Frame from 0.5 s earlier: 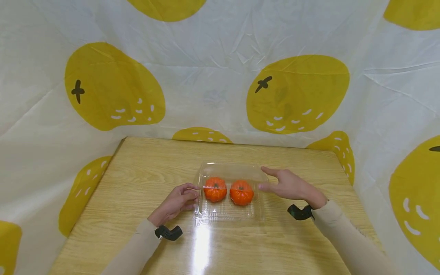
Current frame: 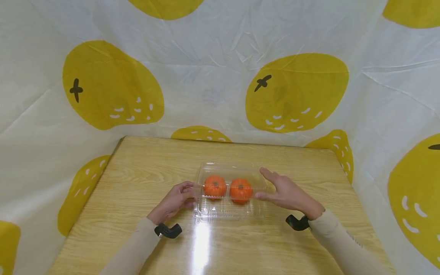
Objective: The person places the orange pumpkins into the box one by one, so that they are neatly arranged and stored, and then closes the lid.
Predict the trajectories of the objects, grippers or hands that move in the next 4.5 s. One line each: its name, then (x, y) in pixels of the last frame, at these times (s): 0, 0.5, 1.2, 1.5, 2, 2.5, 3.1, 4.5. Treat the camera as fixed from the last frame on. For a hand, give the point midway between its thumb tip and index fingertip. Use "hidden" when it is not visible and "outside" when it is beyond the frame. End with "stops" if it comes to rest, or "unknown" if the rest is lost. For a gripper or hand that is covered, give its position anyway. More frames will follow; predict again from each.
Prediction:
left hand: (202, 191) (201, 191) (199, 191) (196, 197) (199, 213) (200, 215) stops
right hand: (263, 183) (262, 189) (260, 195) (260, 197) (260, 198) (266, 197) (266, 205) (263, 222)

